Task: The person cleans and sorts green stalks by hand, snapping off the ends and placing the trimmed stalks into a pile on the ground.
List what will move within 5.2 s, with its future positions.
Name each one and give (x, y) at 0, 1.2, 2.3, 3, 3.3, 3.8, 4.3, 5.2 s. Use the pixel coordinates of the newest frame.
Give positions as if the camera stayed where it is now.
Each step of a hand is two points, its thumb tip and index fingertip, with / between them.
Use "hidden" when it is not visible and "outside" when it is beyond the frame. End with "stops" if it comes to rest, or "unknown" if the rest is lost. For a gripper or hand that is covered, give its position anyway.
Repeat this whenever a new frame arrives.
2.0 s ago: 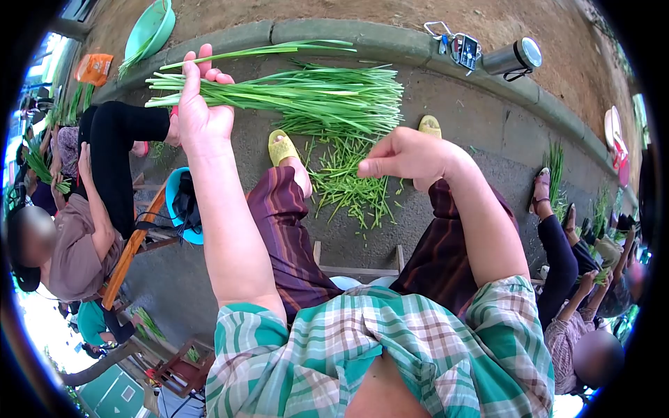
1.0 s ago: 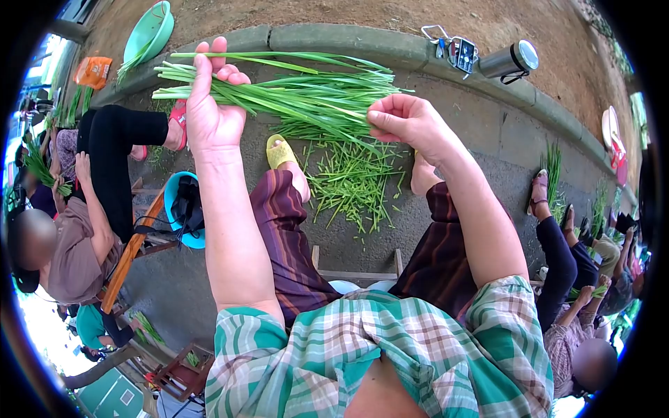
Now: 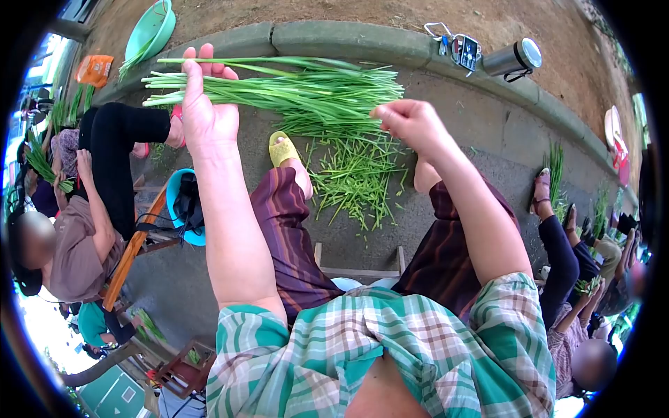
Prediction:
bunch of green stalks: (256, 92) (270, 102) (311, 103) (349, 107) (370, 107) (293, 69) (328, 123) (294, 115)
single green stalk: hidden hidden (355, 19) (411, 61) (419, 53) (390, 97) (360, 143) (328, 104)
left hand: (189, 63)/(193, 49) (263, 73)/(280, 80) (363, 109)/(371, 81) (388, 108)/(400, 88) (391, 102)/(393, 77) (316, 60)/(318, 60) (375, 120)/(373, 115) (293, 54)/(298, 60)
right hand: (377, 112)/(375, 115) (371, 144)/(374, 138) (389, 66)/(370, 75) (420, 81)/(407, 85) (416, 83)/(408, 88) (421, 72)/(423, 68) (383, 72)/(376, 80) (347, 116)/(354, 114)

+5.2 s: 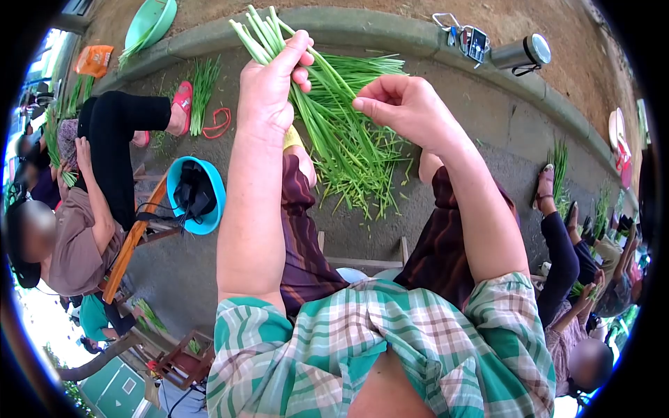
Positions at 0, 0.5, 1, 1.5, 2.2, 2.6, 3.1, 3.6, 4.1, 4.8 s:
bunch of green stalks: (303, 99) (292, 92) (268, 89) (333, 100) (278, 73) (270, 80) (313, 85) (351, 96) (332, 94) (309, 93)
single green stalk: (340, 89) (313, 57) (293, 55) (365, 80) hidden hidden hidden hidden hidden hidden
left hand: (304, 35)/(308, 42) (251, 30)/(263, 32) (241, 33)/(252, 32) (344, 43)/(355, 44) (214, 29)/(232, 18) (176, 47)/(189, 36) (266, 22)/(287, 22) (338, 37)/(354, 35) (307, 36)/(329, 42) (324, 47)/(339, 62)
right hand: (359, 101)/(365, 100) (381, 71)/(381, 72) (346, 155)/(348, 144) (359, 92)/(356, 99) (446, 39)/(417, 46) (454, 38)/(425, 45) (367, 95)/(377, 61) (345, 115)/(347, 128) (344, 144)/(343, 150) (398, 89)/(398, 89)

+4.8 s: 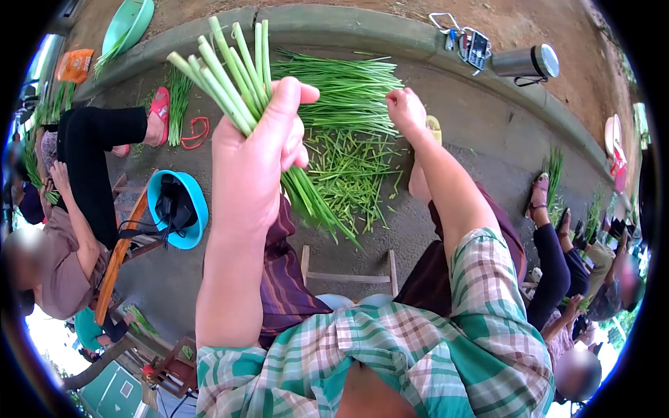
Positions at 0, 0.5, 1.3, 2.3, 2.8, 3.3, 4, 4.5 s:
bunch of green stalks: (272, 146) (242, 123) (274, 108) (251, 137) (282, 153) (298, 148) (245, 141) (236, 137)
leafy green stalks: hidden hidden (373, 92) (296, 89) (344, 126) (344, 120) (301, 104) (292, 87)
left hand: (290, 81)/(312, 97) (263, 87)/(292, 96) (304, 89)/(299, 83) (286, 64)/(281, 73) (316, 84)/(319, 93) (330, 73)/(326, 73) (259, 54)/(244, 55) (224, 49)/(220, 55)
right hand: (389, 99)/(389, 99) (389, 87)/(386, 83) (386, 81)/(386, 85) (424, 77)/(398, 85) (361, 135)/(353, 121) (351, 124)/(350, 120) (351, 117)/(343, 115) (341, 130)/(353, 102)

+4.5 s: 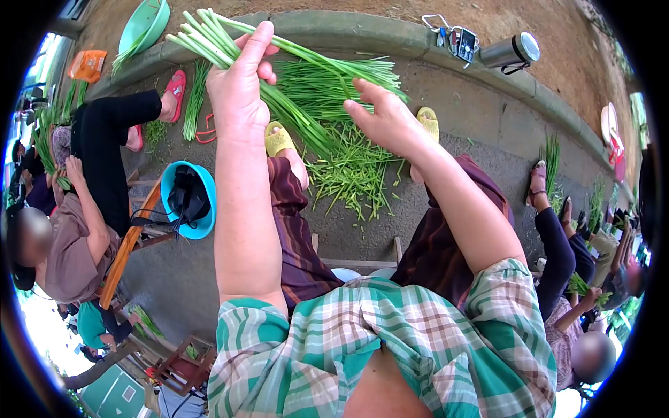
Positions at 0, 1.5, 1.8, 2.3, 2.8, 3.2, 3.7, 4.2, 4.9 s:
bunch of green stalks: (270, 94) (221, 106) (223, 102) (215, 100) (202, 100) (213, 99) (235, 98) (230, 103) (214, 103)
leafy green stalks: (314, 59) (235, 52) (236, 47) (238, 55) (226, 50) (246, 68) (266, 76) (260, 74) (244, 69)
left hand: (268, 28)/(260, 35) (168, 59)/(172, 64) (168, 58)/(174, 59) (164, 63)/(169, 59) (155, 61)/(164, 51) (184, 48)/(197, 37) (201, 46)/(222, 29) (188, 49)/(203, 36) (179, 54)/(188, 47)
right hand: (349, 99)/(358, 81) (364, 132)/(360, 136) (366, 137)/(368, 135) (372, 113)/(368, 120) (368, 130)/(366, 135) (366, 120)/(368, 121) (367, 130)/(367, 112) (366, 126)/(363, 118) (371, 119)/(368, 124)

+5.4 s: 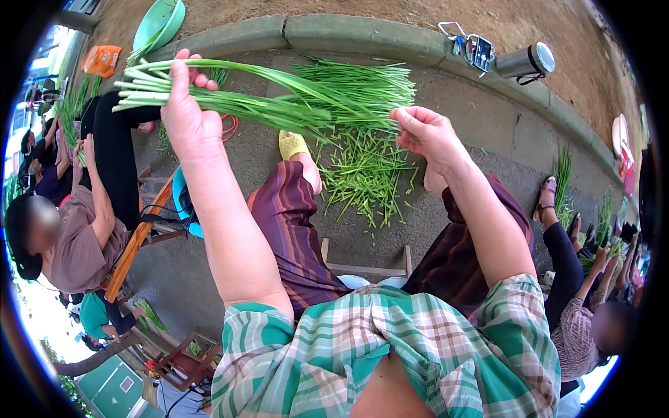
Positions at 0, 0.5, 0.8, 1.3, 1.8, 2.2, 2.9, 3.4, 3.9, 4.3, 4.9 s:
bunch of green stalks: (232, 103) (234, 105) (239, 108) (236, 109) (230, 106) (223, 109) (228, 108) (263, 103) (281, 99) (280, 100) (277, 111)
leafy green stalks: (267, 73) (258, 67) (265, 67) (260, 71) (255, 75) (236, 72) (236, 79) hidden hidden hidden hidden
left hand: (178, 60)/(186, 53) (174, 66)/(183, 55) (169, 69)/(179, 56) (167, 72)/(176, 60) (158, 81)/(165, 69) (145, 94)/(154, 82) (164, 75)/(173, 65) (253, 44)/(263, 48) (287, 66)/(309, 70) (283, 73)/(306, 74) (297, 64)/(304, 68)
right hand: (398, 112)/(392, 118) (374, 176)/(370, 173) (405, 142)/(407, 136) (397, 145)/(390, 138) (394, 140)/(393, 144) (412, 118)/(406, 121) (383, 171)/(389, 164) (386, 165)/(389, 165) (398, 116)/(396, 125) (397, 117)/(395, 122) (420, 93)/(418, 94)

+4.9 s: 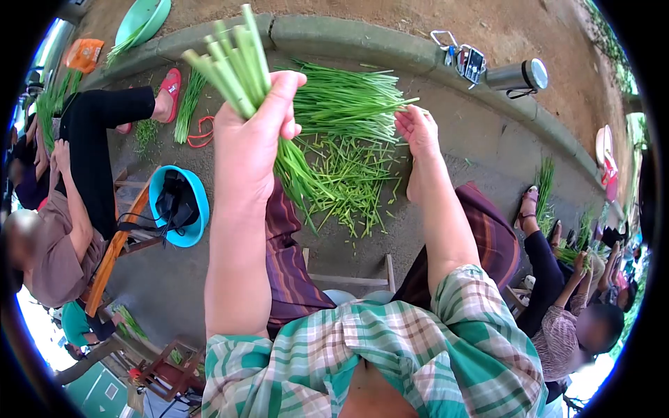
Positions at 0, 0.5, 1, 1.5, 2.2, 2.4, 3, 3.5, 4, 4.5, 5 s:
bunch of green stalks: (267, 131) (331, 103) (333, 120) (325, 113) (325, 112) (319, 113) (271, 108) (284, 111) (300, 119) (343, 115) (358, 131)
single green stalk: (382, 107) (384, 89) (382, 109) (430, 111) (459, 139) (472, 137) (449, 148) (450, 142) (439, 144) (449, 137) (435, 141)
left hand: (293, 78)/(298, 80) (369, 97)/(355, 82) (383, 102)/(375, 99) (367, 85)/(359, 81) (365, 81)/(359, 77) (354, 75)/(349, 69) (261, 38)/(259, 33) (261, 40)/(263, 39) (287, 40)/(292, 37) (389, 106)/(389, 95) (407, 119)/(402, 120)
right hand: (410, 105)/(409, 106) (412, 75)/(408, 75) (414, 71)/(405, 76) (423, 69)/(417, 70) (435, 67)/(435, 74) (473, 56)/(470, 63) (395, 150)/(407, 147) (431, 79)/(421, 84) (445, 66)/(418, 78) (464, 56)/(435, 59) (458, 54)/(426, 62)

